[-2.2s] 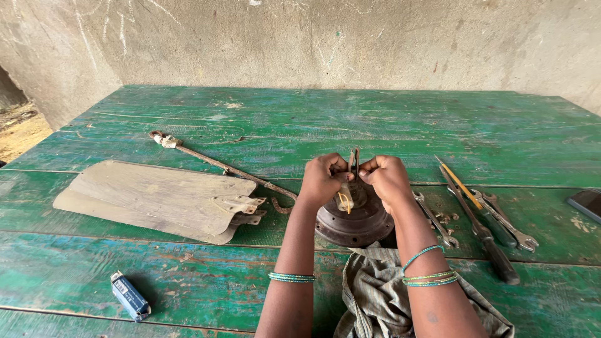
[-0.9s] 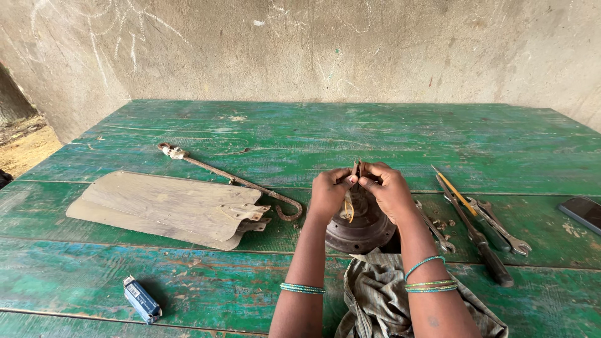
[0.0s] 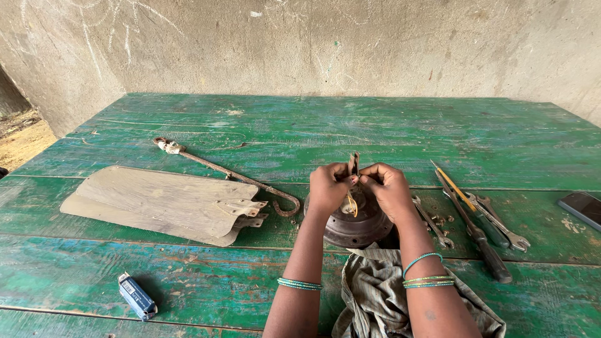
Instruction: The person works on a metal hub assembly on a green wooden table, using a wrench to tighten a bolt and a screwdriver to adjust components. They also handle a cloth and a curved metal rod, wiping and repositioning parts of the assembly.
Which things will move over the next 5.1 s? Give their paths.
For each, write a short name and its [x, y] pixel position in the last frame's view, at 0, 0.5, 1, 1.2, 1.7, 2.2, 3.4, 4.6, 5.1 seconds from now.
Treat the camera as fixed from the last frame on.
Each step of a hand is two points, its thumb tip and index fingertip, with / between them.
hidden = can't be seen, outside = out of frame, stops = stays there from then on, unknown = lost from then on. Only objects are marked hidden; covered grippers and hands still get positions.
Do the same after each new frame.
small silver open-end wrench: [432, 223] [432, 223] [432, 223] [428, 217] [420, 207] [420, 207] [373, 198] [384, 217] [389, 162]
right hand: [362, 178]/[360, 175] [361, 174]/[361, 174] [362, 178]/[361, 178] [393, 187]/[396, 186] [421, 213]/[432, 208] [413, 214]/[431, 204] [367, 196]/[368, 193] [367, 192]/[370, 191] [373, 160]/[376, 165]

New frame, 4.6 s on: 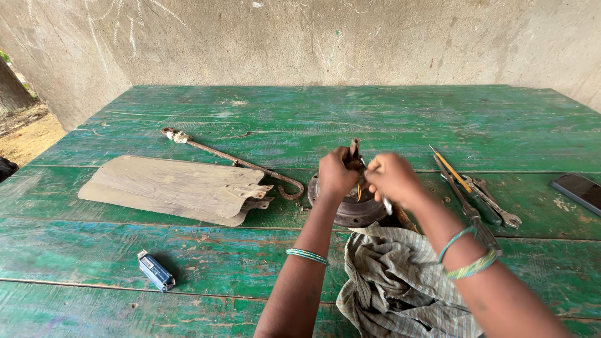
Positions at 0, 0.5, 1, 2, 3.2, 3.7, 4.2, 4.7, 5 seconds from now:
small silver open-end wrench: [380, 191] [385, 142] [414, 173] [407, 184] [405, 193] stops
dark thin wrench: [488, 195] [488, 195] [488, 195] [488, 195] [497, 202] [378, 161] [374, 169] [371, 172] [377, 164]
right hand: [366, 174]/[369, 173] [372, 144]/[375, 149] [417, 166]/[413, 160] [396, 190]/[404, 190] [486, 188]/[500, 188] [387, 168]/[387, 171] [380, 180]/[383, 187] [375, 190]/[381, 182] [382, 170]/[385, 172]

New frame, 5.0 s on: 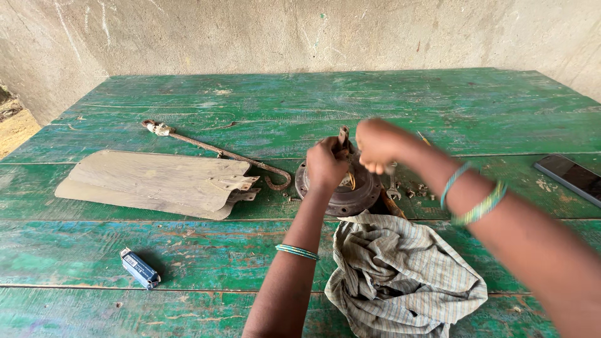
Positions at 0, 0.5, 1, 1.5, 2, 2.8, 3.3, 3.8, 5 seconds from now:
dark thin wrench: [362, 153] [368, 127] [362, 125] [358, 116] [358, 125] [349, 128] [358, 123] [350, 119] [361, 135]
left hand: [339, 154]/[339, 143] [347, 150]/[342, 141] [353, 150]/[341, 141] [350, 151]/[341, 146] [340, 157]/[339, 138] stops
right hand: [368, 159]/[371, 161] [367, 128]/[359, 132] [361, 123]/[351, 118] [359, 105]/[354, 94] [359, 116]/[360, 101] [345, 111]/[343, 114] [363, 103]/[365, 97] [352, 94]/[357, 80] [362, 108]/[363, 113]

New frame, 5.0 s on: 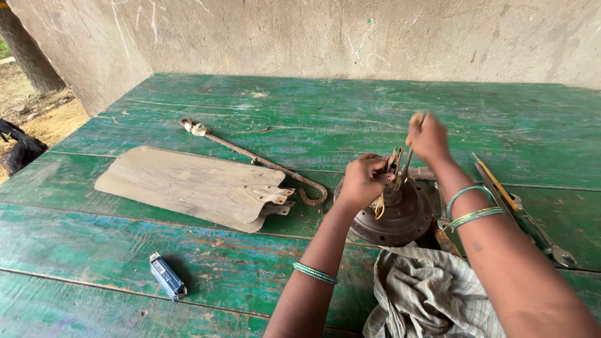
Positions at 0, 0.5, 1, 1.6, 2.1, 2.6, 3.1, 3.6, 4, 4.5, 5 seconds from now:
round metal fan motor hub: [387, 208] [388, 210] [388, 209] [386, 209] [402, 239] stops
dark thin wrench: [411, 150] [413, 140] [406, 137] [458, 161] [489, 227] stops
rusty hooked metal rod: [254, 158] [254, 158] [254, 158] [254, 158] [254, 158] [251, 160] [254, 157] [248, 140] [261, 138] [267, 139] [272, 142]
left hand: [391, 177]/[391, 162] [390, 176]/[389, 161] [389, 175]/[390, 158] [391, 173]/[389, 161] [346, 163]/[344, 157] [323, 198]/[322, 196] [325, 192]/[324, 186] [315, 165]/[318, 145] [344, 144]/[337, 129] [292, 139]/[294, 140] [281, 133]/[288, 141]
right hand: [413, 119]/[412, 125] [414, 101]/[422, 87] [407, 99]/[409, 93] [468, 139]/[465, 140] [463, 198]/[472, 188] [447, 170]/[456, 157] [446, 169]/[449, 162] [459, 143]/[455, 140] [353, 128]/[354, 144] [342, 145]/[341, 143] [343, 185]/[343, 173]

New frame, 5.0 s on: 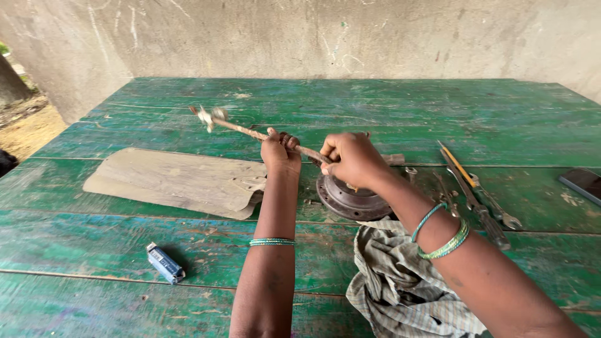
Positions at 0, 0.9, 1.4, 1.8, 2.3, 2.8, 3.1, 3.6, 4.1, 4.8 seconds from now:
rusty hooked metal rod: [261, 136] [321, 73] [311, 68] outside [424, 61] [484, 60] [428, 76] [459, 118] [446, 144] [437, 143]
grey striped cloth: [413, 280] [416, 287] [405, 202] [388, 95] [376, 143] [420, 132] [410, 149] [436, 218] stops
left hand: [269, 129]/[275, 136] [330, 110]/[339, 133] [323, 128]/[331, 157] [353, 149]/[354, 154] [364, 147]/[370, 142] [393, 145]/[372, 168] [368, 143]/[360, 161] [375, 172]/[351, 193] [386, 170]/[395, 161] [323, 134]/[327, 144]
right hand: [325, 170]/[325, 160] [388, 296]/[362, 251] [406, 170]/[387, 141] [403, 40]/[399, 32] [386, 97]/[386, 91] [436, 87]/[430, 89] [437, 111]/[437, 105] [449, 133]/[431, 127] [423, 139]/[414, 148] [414, 147]/[403, 154]

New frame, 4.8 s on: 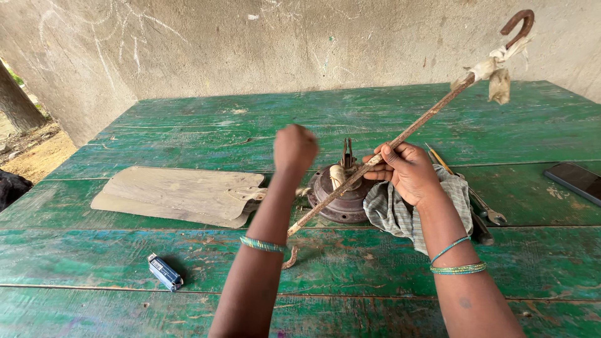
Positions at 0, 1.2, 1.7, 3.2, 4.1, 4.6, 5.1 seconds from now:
rusty hooked metal rod: [399, 141] [403, 139] [406, 140] [404, 149] [451, 118] [462, 148] [461, 163]
grey striped cloth: [408, 211] [408, 211] [408, 211] [408, 211] [408, 211] [420, 203] [419, 205]
left hand: [304, 140]/[309, 149] [364, 164]/[345, 169] [367, 147]/[373, 148] [360, 146]/[360, 149] [347, 127]/[347, 134] [398, 209]/[408, 201] [407, 214]/[412, 212]
right hand: [386, 147]/[377, 154] [384, 149]/[373, 154] [385, 151]/[375, 149] [385, 155]/[380, 159] [474, 116]/[470, 120] [463, 144]/[461, 147] [473, 153]/[457, 153]

